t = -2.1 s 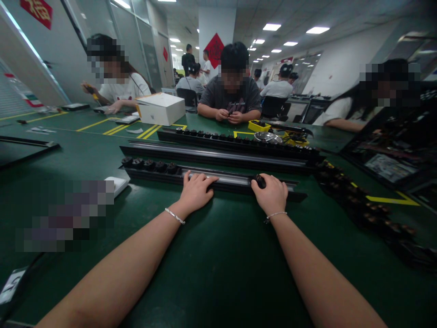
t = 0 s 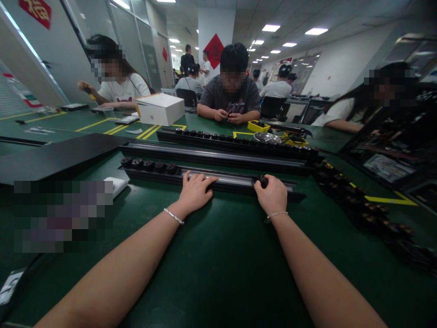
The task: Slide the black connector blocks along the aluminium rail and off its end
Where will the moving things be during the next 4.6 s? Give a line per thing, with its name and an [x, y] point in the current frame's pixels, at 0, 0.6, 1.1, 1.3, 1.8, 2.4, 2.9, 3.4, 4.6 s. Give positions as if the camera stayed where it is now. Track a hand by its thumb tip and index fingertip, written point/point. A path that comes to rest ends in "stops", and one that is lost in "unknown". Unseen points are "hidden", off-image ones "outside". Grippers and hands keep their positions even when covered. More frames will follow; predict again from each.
black connector block: [264, 181] [265, 181] [268, 179] [269, 180] [271, 181] [275, 181] [278, 181] [282, 182] [289, 182]
right hand: [259, 181]/[261, 179] [258, 181]/[263, 179] [262, 181]/[266, 174] [263, 181]/[268, 175] [266, 181]/[270, 176] [269, 182]/[273, 176] [272, 182]/[277, 176] [277, 183]/[281, 177] [284, 185]/[289, 178]

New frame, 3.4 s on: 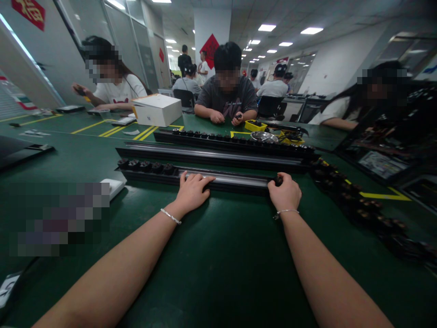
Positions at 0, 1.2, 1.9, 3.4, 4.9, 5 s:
black connector block: [278, 180] [285, 180] [291, 181] [307, 184] [377, 221] [373, 212]
right hand: [273, 181]/[277, 175] [280, 183]/[285, 176] [283, 183]/[289, 176] [299, 185]/[306, 180] [370, 225]/[376, 214] [359, 213]/[363, 204]

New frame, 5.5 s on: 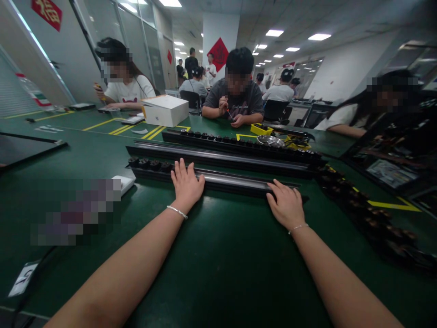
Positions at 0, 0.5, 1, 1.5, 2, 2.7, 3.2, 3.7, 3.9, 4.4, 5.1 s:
black connector block: [176, 169] [177, 169] [182, 170] [188, 170] [193, 171] [197, 171] [201, 172] [202, 173] [204, 173] [206, 173] [209, 173]
left hand: [201, 177]/[193, 164] [198, 175]/[191, 165] [198, 175]/[194, 167] [199, 176]/[193, 163] [198, 175]/[189, 162] [200, 176]/[195, 165] [203, 176]/[200, 166] [207, 178]/[199, 168] [207, 177]/[200, 169] [208, 178]/[203, 170] [211, 180]/[205, 171]

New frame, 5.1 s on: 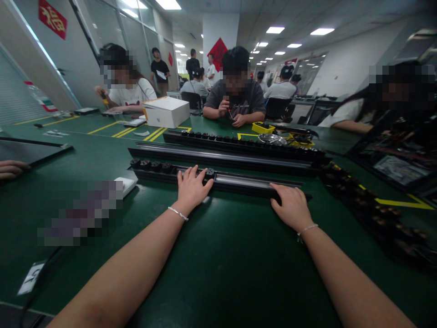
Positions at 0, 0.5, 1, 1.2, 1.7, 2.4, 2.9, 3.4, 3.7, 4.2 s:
black connector block: [210, 173] [213, 174] [215, 174] [218, 175] [220, 175] [225, 176] [226, 176] [227, 177] [229, 176] [231, 177]
left hand: [211, 179]/[206, 170] [214, 181]/[209, 173] [216, 182]/[212, 174] [216, 183]/[213, 173] [216, 184]/[215, 177] [217, 189]/[219, 181] stops
right hand: [273, 198]/[270, 185] [273, 198]/[270, 185] [273, 198]/[270, 185] [273, 198]/[270, 185] [273, 198]/[270, 185] [273, 198]/[270, 185] [270, 198]/[266, 185] [238, 193]/[230, 182] [241, 194]/[232, 182] [245, 194]/[235, 182]

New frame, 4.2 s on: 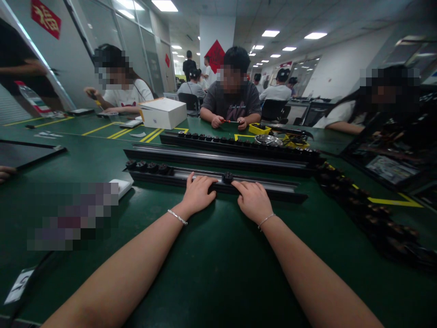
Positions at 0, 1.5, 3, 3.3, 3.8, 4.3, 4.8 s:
black connector block: [228, 178] [241, 180] [253, 182] [258, 183] [263, 181] [264, 182] [271, 182]
right hand: [241, 195]/[232, 183] [249, 192]/[244, 188] [263, 189]/[256, 187] [267, 189]/[260, 188] [258, 180]/[262, 175] [259, 182]/[260, 180] [266, 183]/[267, 181]

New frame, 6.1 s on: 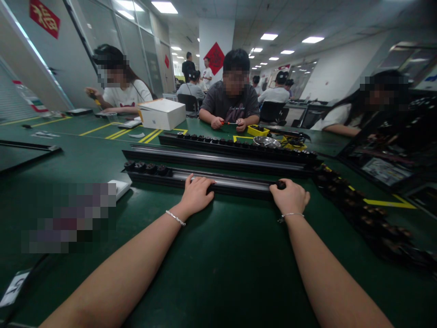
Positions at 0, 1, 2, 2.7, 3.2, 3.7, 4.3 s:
black connector block: [281, 185] [287, 185] [295, 186] [301, 187] [326, 193] [411, 254] [417, 261]
right hand: [275, 186]/[278, 184] [281, 187]/[284, 184] [287, 187]/[292, 184] [291, 188]/[296, 185] [316, 193]/[323, 192] [389, 247]/[395, 246] [393, 252]/[409, 244]

